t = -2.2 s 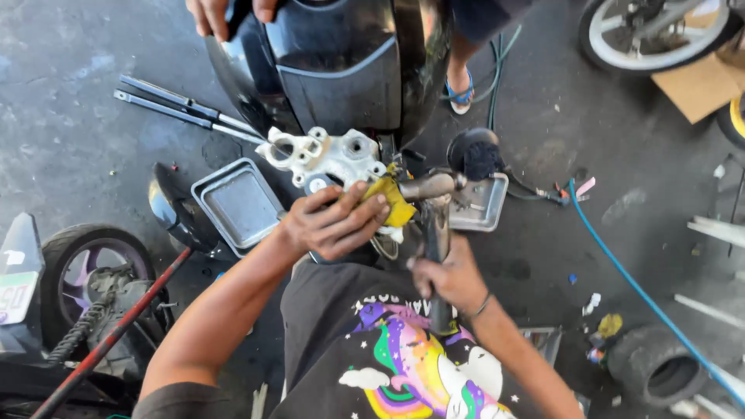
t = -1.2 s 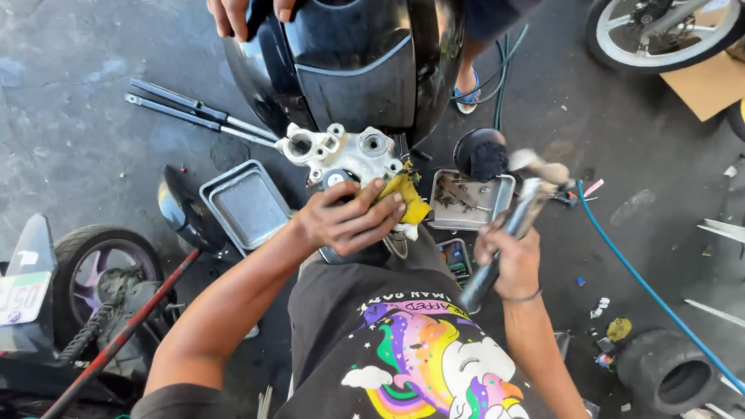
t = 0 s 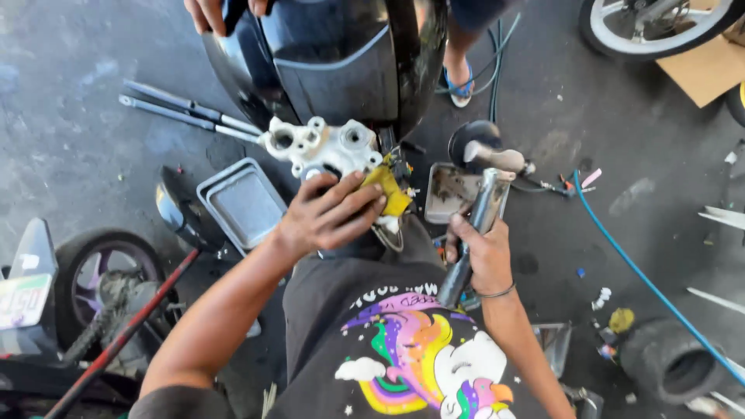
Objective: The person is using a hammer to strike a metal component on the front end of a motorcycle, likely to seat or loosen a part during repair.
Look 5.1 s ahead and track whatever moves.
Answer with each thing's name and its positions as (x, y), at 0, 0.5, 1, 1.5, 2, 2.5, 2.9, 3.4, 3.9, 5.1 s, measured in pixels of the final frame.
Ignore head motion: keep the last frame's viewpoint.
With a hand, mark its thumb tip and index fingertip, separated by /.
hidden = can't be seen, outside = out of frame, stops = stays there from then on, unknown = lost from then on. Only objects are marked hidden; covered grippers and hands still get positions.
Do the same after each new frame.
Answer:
ball-peen hammer with metal handle: (482, 212) (450, 177) (484, 146) (467, 221) (435, 215) (437, 205) (454, 216) (432, 226) (391, 222) (406, 211)
yellow and green rag: (388, 192) (404, 193) (413, 120) (413, 169) (411, 176) (406, 200) (412, 188) (406, 199) (413, 176) (398, 176)
white metal top triple clamp: (332, 151) (329, 153) (372, 186) (362, 182) (372, 185) (367, 189) (365, 187) (368, 183) (375, 188) (359, 178)
left hand: (373, 214)/(380, 217) (386, 182)/(395, 181) (391, 102)/(386, 96) (415, 147)/(424, 155) (416, 145)/(406, 163) (408, 208)/(429, 146) (393, 209)/(415, 144) (394, 217)/(414, 163) (430, 210)/(402, 161) (389, 170)/(387, 161)
right hand: (453, 226)/(459, 234) (413, 207)/(429, 194) (461, 155)/(459, 152) (444, 223)/(438, 228) (407, 216)/(421, 216) (410, 206)/(414, 200) (428, 219)/(435, 207) (420, 231)/(414, 226) (401, 234)/(374, 222) (413, 226)/(393, 221)

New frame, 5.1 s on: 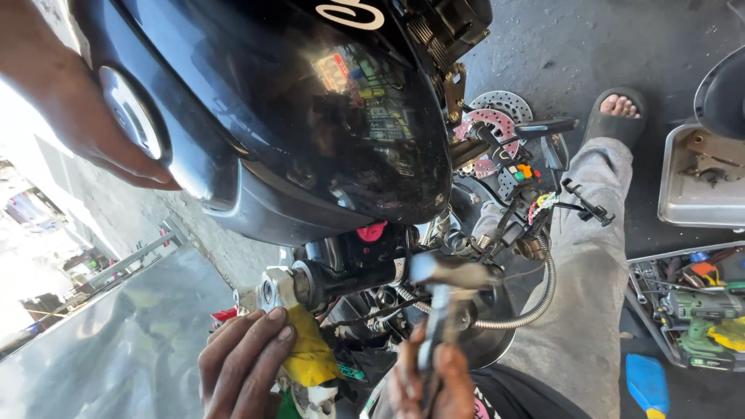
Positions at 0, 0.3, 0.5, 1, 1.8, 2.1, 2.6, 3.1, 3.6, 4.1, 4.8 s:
ball-peen hammer with metal handle: (439, 320) (363, 343) (445, 314) (468, 315) (459, 310) (382, 340) (452, 324) (503, 326) (487, 409) outside (395, 270)
yellow and green rag: (307, 351) (305, 346) (306, 354) (308, 351) (311, 351) (312, 351) (318, 356) (310, 349) (203, 311) (250, 277) (283, 328)
white metal top triple clamp: (285, 332) (283, 328) (283, 334) (284, 333) (285, 331) (287, 330) (294, 338) (291, 344) outside (181, 390) (267, 322)
left hand: (273, 359)/(288, 331) (285, 364)/(286, 328) (287, 365)/(287, 331) (290, 359)/(288, 331) (298, 369)/(290, 332) (300, 369)/(294, 335) (318, 404)/(297, 334) (323, 417)/(300, 337) (143, 346)/(149, 315) (235, 276)/(244, 281) (264, 332)/(283, 334)
right hand: (439, 355)/(412, 339) (381, 381)/(366, 363) (442, 343)/(412, 335) (459, 341)/(433, 335) (456, 343)/(428, 334) (395, 374)/(382, 349) (454, 356)/(428, 343) (499, 350)/(472, 342) outside/(460, 399) (330, 398)/(371, 409) (329, 253)/(379, 249)

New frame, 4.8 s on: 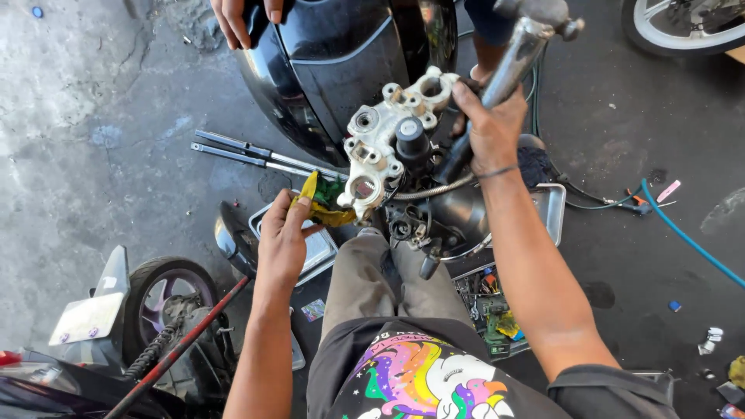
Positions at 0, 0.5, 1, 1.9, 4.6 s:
ball-peen hammer with metal handle: (503, 81) (537, 181) (417, 220) (447, 215) (305, 190)
yellow and green rag: (324, 200) (387, 181) (363, 175) (410, 193) (357, 137)
white metal top triple clamp: (389, 134) (391, 132) (382, 140) (392, 156) (375, 160)
left hand: (305, 202)/(315, 212) (331, 174)/(350, 172) (347, 166)/(348, 171) (365, 177)/(404, 212) (345, 152)/(393, 152)
right hand: (456, 82)/(481, 85) (500, 174)/(512, 182) (402, 204)/(408, 209) (403, 233)/(427, 218) (301, 193)/(310, 183)

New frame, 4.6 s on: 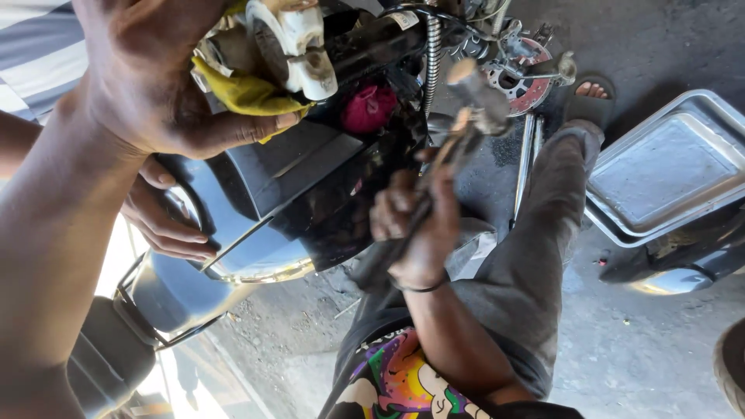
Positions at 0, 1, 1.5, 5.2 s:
ball-peen hammer with metal handle: (436, 169) (360, 188) (377, 185) (473, 187)
white metal top triple clamp: (274, 41) (289, 49) (288, 43) (275, 49)
left hand: (291, 107)/(250, 11) (303, 113)/(257, 27) (305, 107)/(265, 6) (303, 113)/outside
right hand: (443, 175)/(420, 162) (360, 202)/(330, 199) (364, 203)/(352, 206) (479, 187)/(453, 188)

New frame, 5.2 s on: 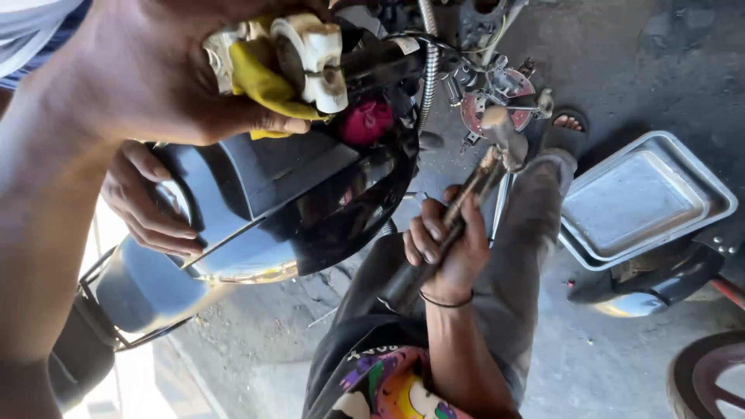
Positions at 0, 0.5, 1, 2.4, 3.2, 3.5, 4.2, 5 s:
ball-peen hammer with metal handle: (463, 200) (470, 187) (691, 319) hidden outside outside outside outside
yellow and green rag: (265, 86) (278, 72) (318, 64) (307, 97) (324, 226) (311, 234) (212, 308) (255, 29)
white metal top triple clamp: (291, 58) (312, 47) (364, 39) (173, 51) (235, 87) (244, 98) (243, 93) (248, 71)
left hand: (311, 120)/(310, 13) (293, 109)/(295, 72) (316, 106)/(321, 70) outside/(350, 99) (360, 169)/(316, 175) (347, 184)/(313, 178) (232, 310)/(199, 294) (236, 13)/(261, 34)
right hand: (469, 201)/(445, 200) (470, 176)/(452, 182) (681, 310)/(675, 329) unknown

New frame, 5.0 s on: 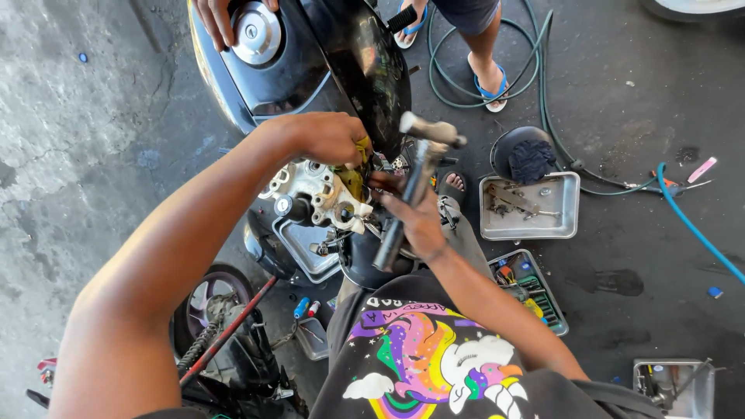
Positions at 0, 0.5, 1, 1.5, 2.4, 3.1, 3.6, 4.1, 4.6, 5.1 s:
ball-peen hammer with metal handle: (412, 186) (380, 198) (378, 212) (392, 224) (341, 236) (401, 243) (365, 238) (339, 247) (344, 240) (338, 243)
yellow and green rag: (355, 165) (360, 164) (349, 191) (343, 175) (353, 188) stops
white metal top triple clamp: (318, 194) (318, 196) (315, 193) (319, 194) (315, 208) (306, 207) (311, 207) stops
left hand: (362, 160)/(356, 162) (358, 172)/(365, 164) (358, 234)/(350, 164) (327, 219)/(351, 170) (353, 223)/(350, 178) (348, 224)/(345, 178) (348, 226)/(347, 178) (348, 223)/(348, 180) (351, 228)/(349, 179) (351, 229)/(349, 178)
right hand: (375, 198)/(381, 175) (355, 206)/(357, 185) (361, 228)/(366, 209) (371, 230)/(377, 221) (348, 240)/(325, 242) (410, 244)/(392, 237) (366, 244)/(355, 233) (345, 256)/(321, 253) (349, 252)/(323, 256) (342, 251)/(318, 261)

